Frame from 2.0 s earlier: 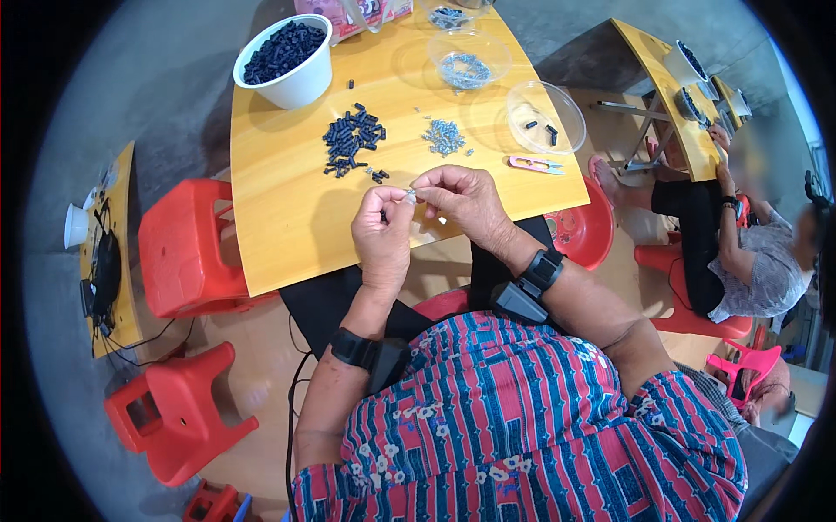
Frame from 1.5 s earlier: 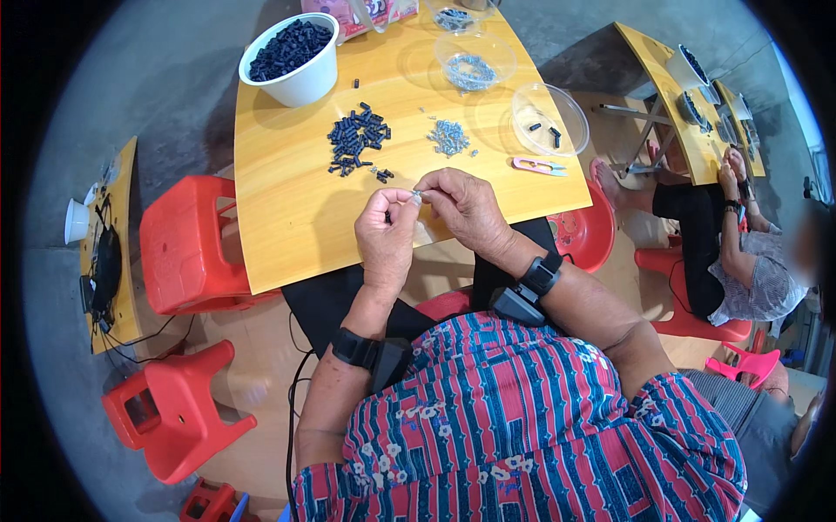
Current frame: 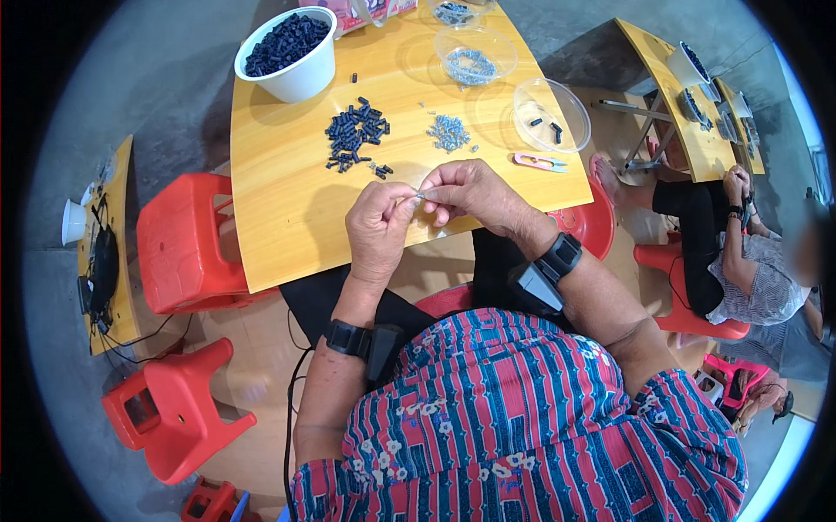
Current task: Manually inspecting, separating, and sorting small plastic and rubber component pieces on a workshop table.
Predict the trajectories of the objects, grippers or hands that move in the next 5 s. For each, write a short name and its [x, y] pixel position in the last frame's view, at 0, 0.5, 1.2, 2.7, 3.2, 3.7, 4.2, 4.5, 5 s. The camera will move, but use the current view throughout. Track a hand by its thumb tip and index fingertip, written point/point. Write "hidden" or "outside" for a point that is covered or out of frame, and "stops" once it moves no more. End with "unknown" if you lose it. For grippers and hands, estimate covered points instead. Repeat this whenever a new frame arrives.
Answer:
right hand: [426, 193]/[423, 198] [426, 190]/[429, 191] [432, 192]/[435, 184] [427, 187]/[428, 183] [432, 196]/[432, 187] [436, 188]/[436, 185] [436, 189]/[436, 185] [434, 195]/[435, 187] [435, 205]/[437, 194]

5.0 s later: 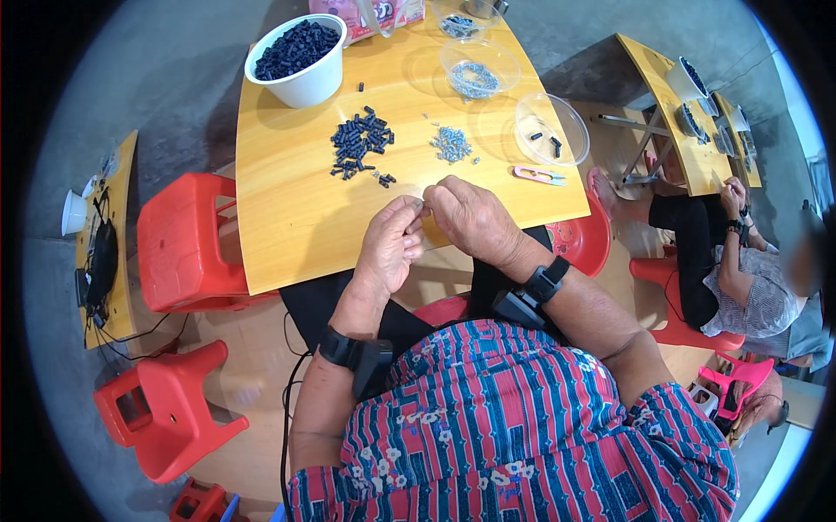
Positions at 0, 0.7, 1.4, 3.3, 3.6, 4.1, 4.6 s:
right hand: [436, 214]/[439, 203] [434, 202]/[435, 193] [432, 213]/[432, 201] [427, 201]/[428, 208] stops

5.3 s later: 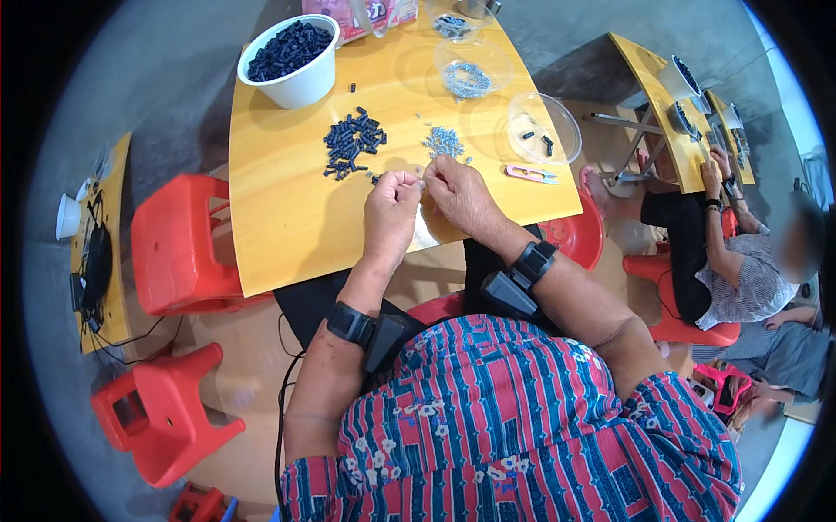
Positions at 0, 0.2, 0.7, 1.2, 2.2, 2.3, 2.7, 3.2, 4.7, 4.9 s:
tiny grey rubber insert: [422, 183] [422, 184] [424, 187] [417, 199] [410, 200] [410, 201] hidden hidden [407, 205] [408, 206]
left hand: [416, 183]/[416, 187] [422, 187]/[419, 187] [407, 209]/[409, 194] [401, 220]/[410, 207] [395, 217]/[396, 200] [395, 216]/[396, 197] [387, 207]/[388, 181] [386, 207]/[395, 197] [408, 218]/[403, 214] [409, 218]/[404, 214]
right hand: [429, 181]/[432, 183] [432, 182]/[437, 183] [431, 182]/[431, 190] [427, 191]/[416, 190] [417, 200]/[416, 195] [416, 201]/[416, 197] [409, 206]/[408, 203] [410, 201]/[408, 201] [414, 205]/[407, 193] [415, 206]/[406, 192]

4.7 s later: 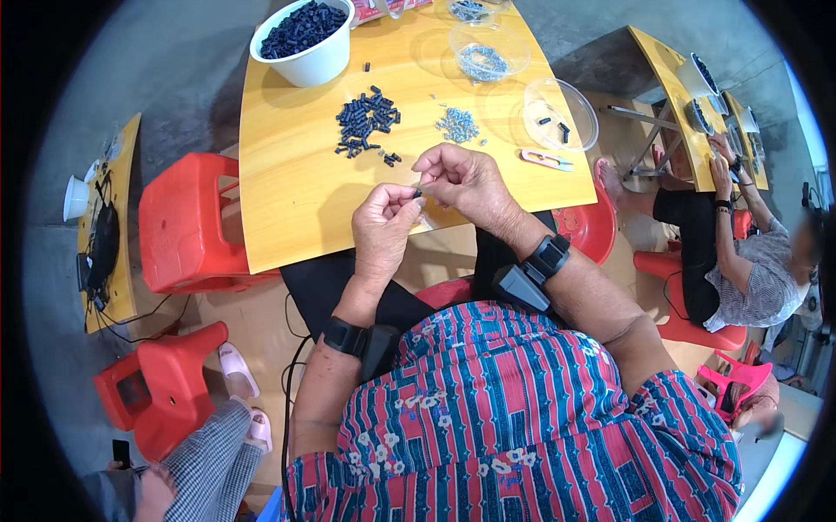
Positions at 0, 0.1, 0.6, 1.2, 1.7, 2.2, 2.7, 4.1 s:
black cylindrical plastic housing: [417, 193] [417, 192] [416, 194] [413, 191] [401, 185] [408, 189] [412, 187] [417, 190]
small black plastic piece: [397, 158] [397, 158] [397, 158] [397, 158] [397, 158] [407, 156] hidden [418, 185]
left hand: [420, 199]/[415, 195] [421, 199]/[416, 195] [419, 197]/[415, 196] [413, 197]/[413, 196] [405, 191]/[403, 189] [410, 194]/[408, 192] [415, 193]/[412, 191] [418, 196]/[414, 194]
right hand: [427, 186]/[420, 173] [428, 186]/[419, 172] [424, 190]/[417, 186] [424, 199]/[420, 184] [411, 151]/[406, 139] [416, 160]/[407, 147] [429, 173]/[430, 159] [424, 181]/[414, 179]

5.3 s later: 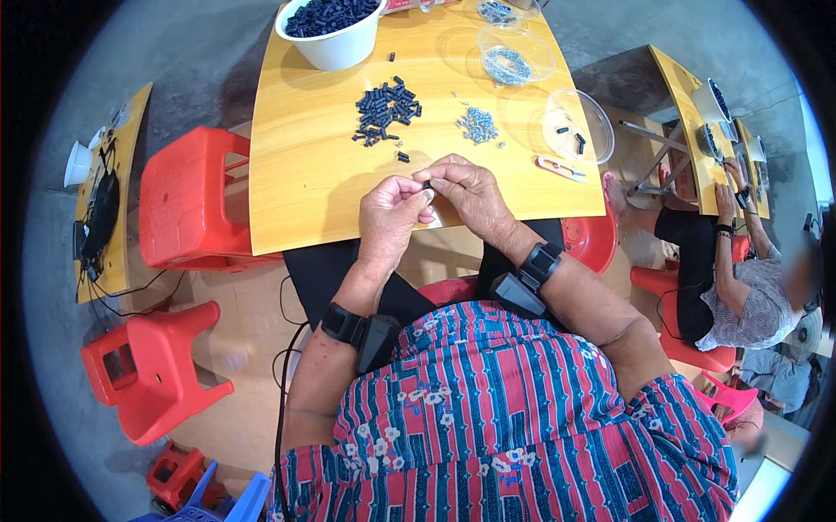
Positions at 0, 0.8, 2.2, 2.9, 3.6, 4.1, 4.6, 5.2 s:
black cylindrical plastic housing: [427, 185] [426, 185] [431, 195] [429, 194] hidden hidden [576, 148] [576, 148]
black cylindrical plastic housing: hidden hidden hidden hidden hidden hidden [419, 115] [428, 148]
left hand: [427, 192]/[425, 191] [436, 190]/[429, 169] [442, 206]/[428, 176] [443, 208]/[434, 178] [420, 194]/[404, 160] [432, 205]/[437, 180] [425, 207]/[430, 192] [420, 196]/[418, 177]
right hand: [431, 187]/[420, 178] [427, 199]/[424, 176] [430, 209]/[424, 184] [429, 209]/[421, 185] [497, 145]/[489, 123] [529, 124]/[527, 117] [429, 113]/[423, 110] [441, 161]/[443, 151]

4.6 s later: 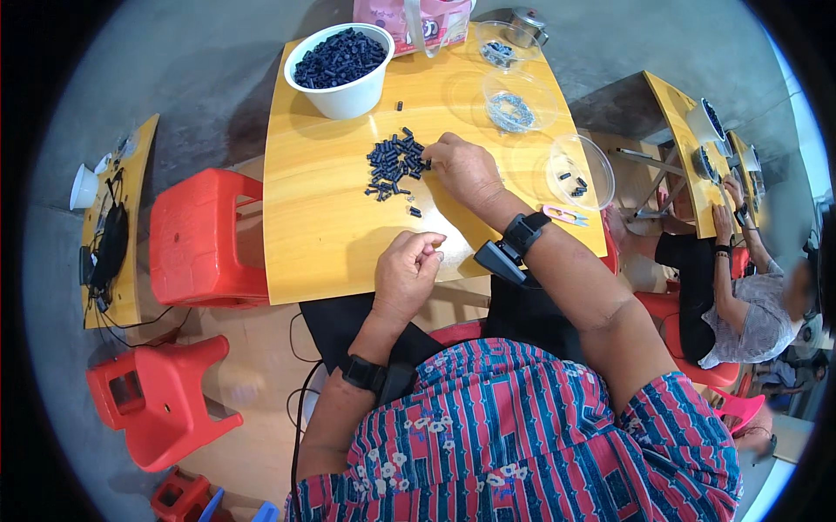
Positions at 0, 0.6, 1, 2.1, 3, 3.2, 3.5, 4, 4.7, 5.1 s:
black cylindrical plastic housing: [427, 164] [436, 197] [443, 222] [437, 228] [438, 234] stops
left hand: [435, 256]/[440, 242] [430, 245]/[428, 227] [431, 243]/[427, 228] [429, 238]/[428, 229] [437, 241]/[434, 235] stops
right hand: [436, 162]/[430, 159] [449, 210]/[451, 200] [449, 226]/[448, 216] [446, 237]/[442, 226] [496, 208]/[496, 205] [493, 199]/[491, 195] [492, 201]/[487, 202] [492, 199]/[486, 197] [488, 198]/[492, 197] [483, 205]/[490, 198]

